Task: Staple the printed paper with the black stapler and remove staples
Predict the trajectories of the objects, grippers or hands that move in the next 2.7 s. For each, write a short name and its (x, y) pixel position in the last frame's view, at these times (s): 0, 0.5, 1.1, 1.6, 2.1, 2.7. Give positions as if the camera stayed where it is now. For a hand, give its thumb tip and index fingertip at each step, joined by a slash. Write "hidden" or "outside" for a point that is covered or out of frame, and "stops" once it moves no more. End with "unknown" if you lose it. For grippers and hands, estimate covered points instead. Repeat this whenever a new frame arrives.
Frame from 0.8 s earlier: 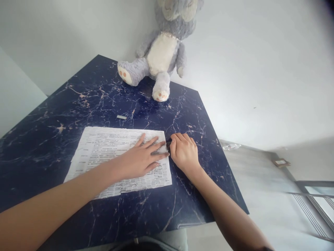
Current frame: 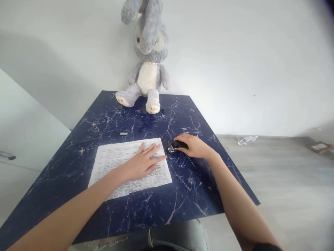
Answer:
black stapler: (178, 145) (177, 133) (158, 149) (157, 155) (154, 155) (157, 145)
printed paper: (130, 166) (137, 166) (145, 162) stops
left hand: (158, 166)/(167, 158) (148, 150)/(149, 145) (138, 139)/(143, 135) (137, 136)/(144, 138) (132, 135)/(138, 136) (145, 141)/(148, 137)
right hand: (179, 148)/(174, 142) (177, 137)/(180, 134) (159, 153)/(160, 147) (165, 150)/(160, 149) (159, 159)/(154, 150) (166, 149)/(156, 146)

